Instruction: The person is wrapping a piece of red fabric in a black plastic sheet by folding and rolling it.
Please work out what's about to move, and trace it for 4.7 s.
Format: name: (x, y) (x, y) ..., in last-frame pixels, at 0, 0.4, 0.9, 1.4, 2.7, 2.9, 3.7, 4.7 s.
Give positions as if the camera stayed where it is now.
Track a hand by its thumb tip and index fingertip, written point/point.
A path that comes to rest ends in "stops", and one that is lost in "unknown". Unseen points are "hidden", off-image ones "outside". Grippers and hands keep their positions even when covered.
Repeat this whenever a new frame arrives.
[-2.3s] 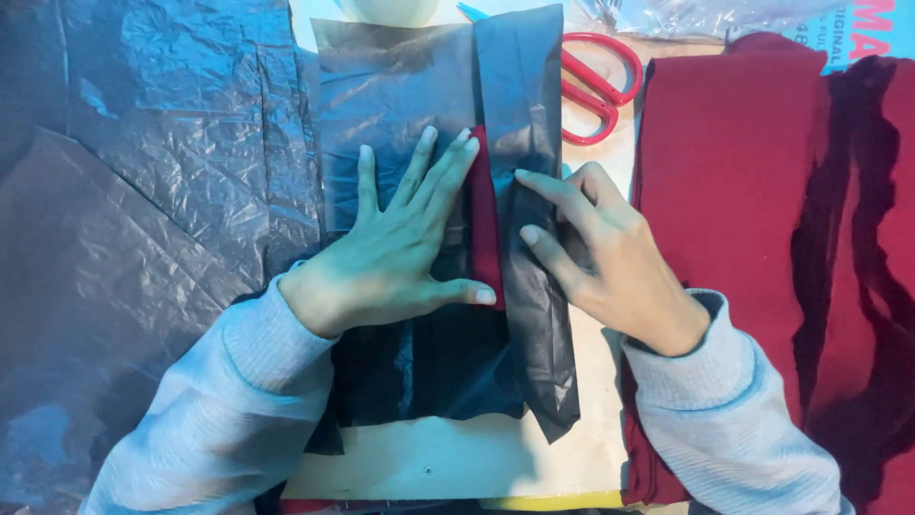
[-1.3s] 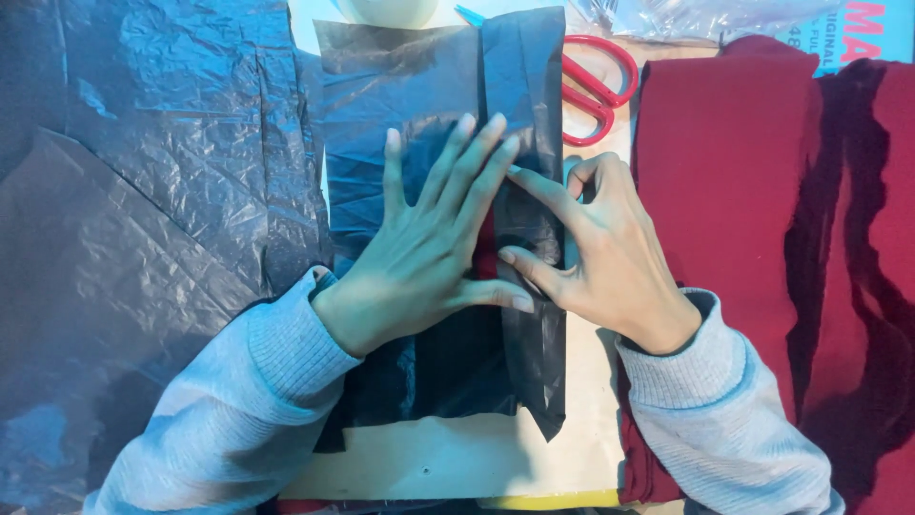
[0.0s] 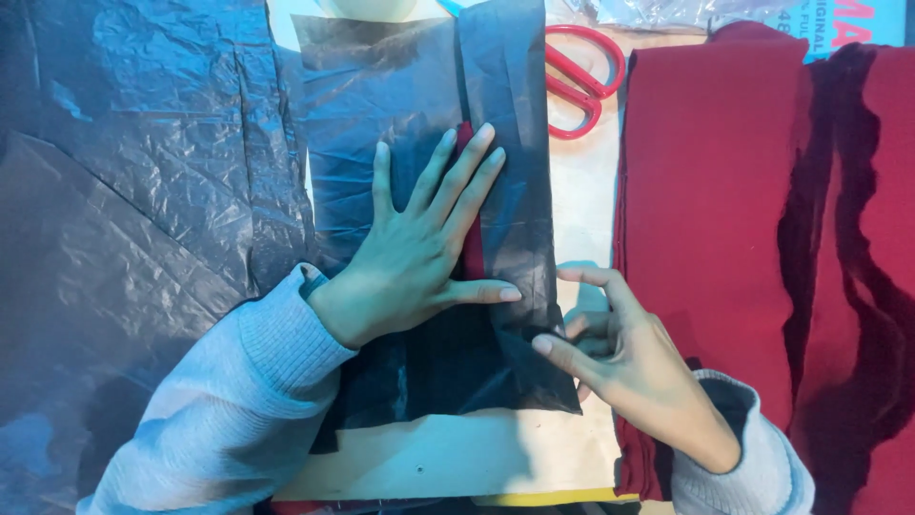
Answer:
left hand: (520, 300)/(499, 155) (522, 301)/(500, 154) (521, 300)/(497, 154) (518, 302)/(496, 155) (520, 300)/(492, 149) (522, 300)/(490, 155) (494, 251)/(488, 155) (377, 184)/(316, 130)
right hand: (545, 340)/(556, 281) (528, 401)/(555, 286) (555, 428)/(562, 398) (563, 421)/(578, 405) (534, 130)/(546, 73) (540, 185)/(585, 129) (499, 227)/(498, 212) (499, 226)/(494, 214)

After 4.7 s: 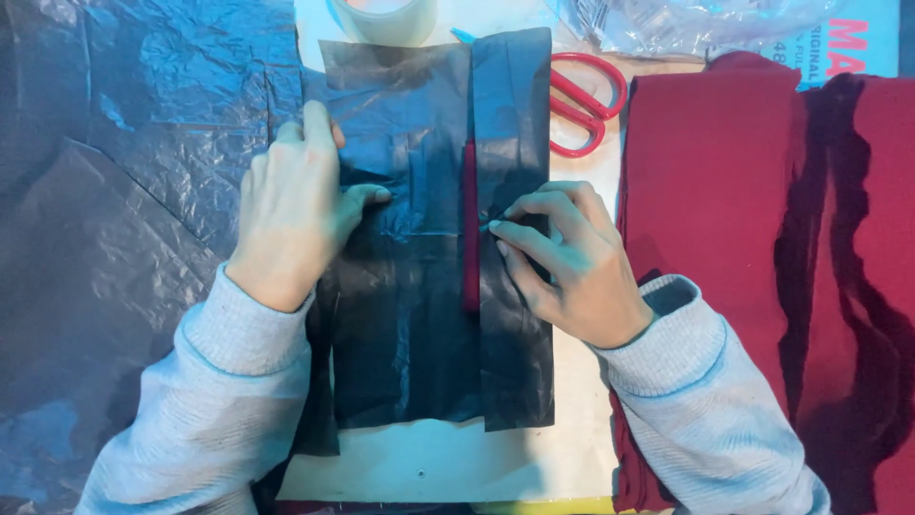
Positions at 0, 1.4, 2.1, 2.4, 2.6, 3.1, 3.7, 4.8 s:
black plastic wrapping sheet: (443, 232) (454, 228) (437, 231) (446, 230) (452, 230) (487, 228) (489, 231) (479, 235)
left hand: (387, 198)/(332, 146) (436, 188)/(387, 59) (474, 250)/(484, 212) (484, 249)/(484, 231) (484, 251)/(489, 232) (502, 246)/(510, 212) (490, 221)/(498, 239) (490, 233)/(481, 178)
right hand: (500, 241)/(496, 229) (494, 248)/(486, 227) (512, 240)/(486, 223) (539, 213)/(555, 171) (538, 222)/(563, 168) (537, 227)/(589, 158) (549, 224)/(562, 173) (516, 237)/(540, 181)

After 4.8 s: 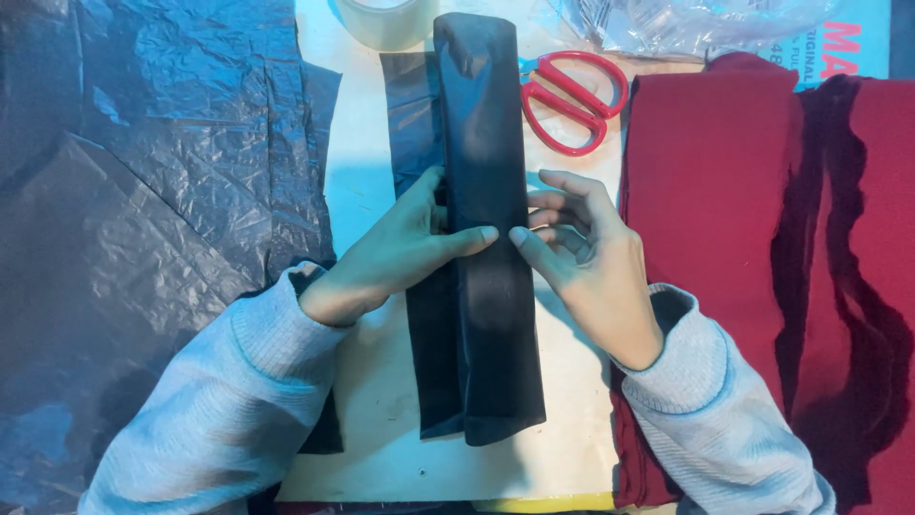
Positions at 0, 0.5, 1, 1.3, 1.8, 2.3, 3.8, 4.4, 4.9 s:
black plastic wrapping sheet: (483, 232) (499, 212) (509, 202) (508, 203) (538, 200) (523, 206) (548, 200) (564, 184) (556, 137)
left hand: (496, 230)/(485, 175) (502, 234)/(484, 170) (517, 236)/(498, 163) (511, 241)/(477, 156) (498, 206)/(415, 101) (494, 212)/(491, 189) (514, 268)/(519, 182) (526, 274)/(494, 272) (532, 286)/(486, 242)
right hand: (521, 234)/(544, 178) (526, 234)/(553, 163) (528, 226)/(528, 192) (528, 225)/(530, 194) (543, 223)/(537, 185) (528, 225)/(540, 174) (519, 232)/(562, 164) (548, 198)/(590, 146) (557, 95)/(604, 64)

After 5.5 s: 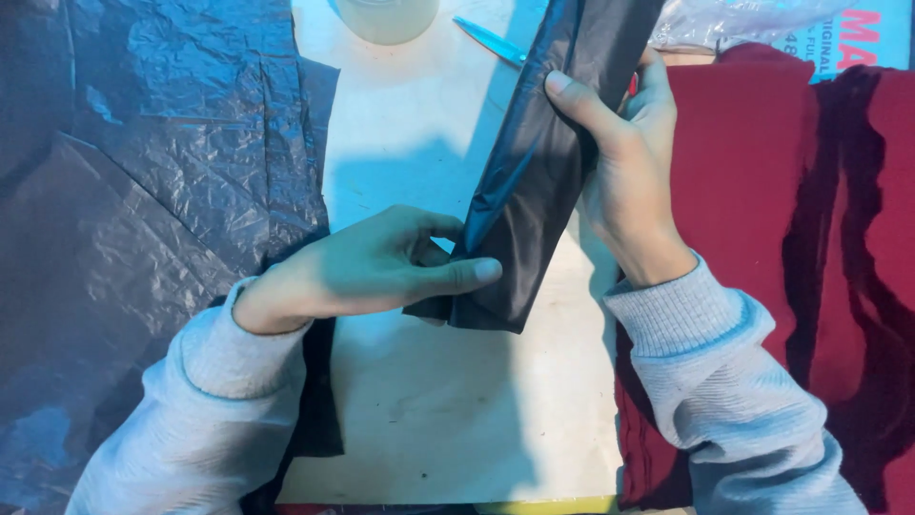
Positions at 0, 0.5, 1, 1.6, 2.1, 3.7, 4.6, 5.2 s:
black plastic wrapping sheet: (555, 136) (548, 136) (543, 145) (500, 184) (482, 181) (496, 203) (486, 174) (485, 176)
left hand: (501, 266)/(455, 286) (487, 327)/(447, 361) (509, 289)/(499, 288) (469, 184)/(434, 91) (478, 198)/(476, 136) (497, 223)/(492, 160) (479, 197)/(449, 102) (483, 198)/(459, 104)
right hand: (558, 84)/(600, 48) (548, 90)/(593, 54) (550, 98)/(584, 45) (497, 164)/(511, 103) (502, 163)/(509, 91) unknown

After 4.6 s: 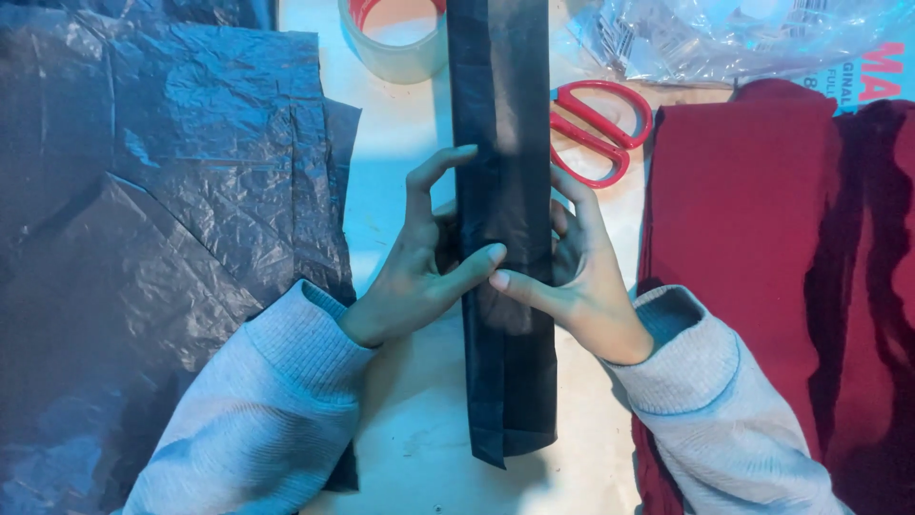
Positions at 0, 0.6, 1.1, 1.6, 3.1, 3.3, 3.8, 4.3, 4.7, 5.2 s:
black plastic wrapping sheet: (505, 222) (504, 221) (510, 225) (513, 217) (518, 221) (519, 218) (524, 218) stops
left hand: (499, 247)/(470, 154) (503, 247)/(479, 155) (507, 249)/(502, 174) (512, 265)/(509, 177) (508, 268)/(514, 182) (507, 258)/(507, 172) (500, 245)/(475, 145) (512, 263)/(516, 184) (517, 277)/(518, 183) (530, 303)/(524, 182)
right hand: (503, 272)/(536, 167) (531, 240)/(524, 191) (530, 238)/(530, 189) (531, 233)/(532, 182) (515, 249)/(534, 189) (520, 247)/(534, 189) (524, 242)/(537, 192) (523, 243)/(536, 198) (528, 230)/(536, 196) (535, 221)/(538, 192)

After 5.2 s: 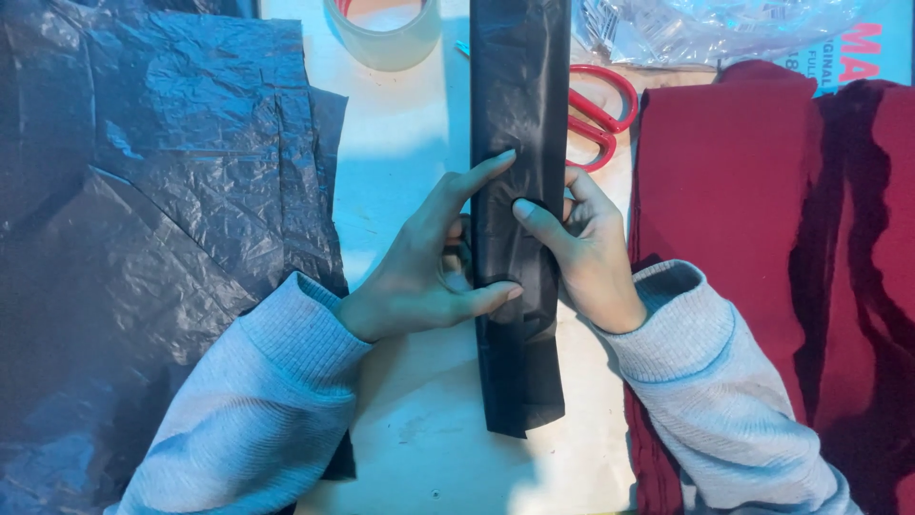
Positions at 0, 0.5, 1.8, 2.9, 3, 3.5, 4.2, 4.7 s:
black plastic wrapping sheet: (518, 200) (510, 198) (493, 184) (486, 196) (492, 196) (500, 185) (484, 185) (478, 185)
left hand: (522, 282)/(513, 161) (516, 270)/(498, 147) (506, 254)/(473, 127) (496, 246)/(459, 140) (483, 244)/(465, 138) (492, 232)/(439, 126) (486, 220)/(487, 194) (481, 214)/(485, 192)
right hand: (526, 202)/(528, 174) (529, 206)/(522, 160) (494, 249)/(513, 176) (512, 254)/(501, 212) (515, 248)/(512, 201) (529, 211)/(530, 181) (502, 248)/(507, 200) (495, 281)/(507, 212)

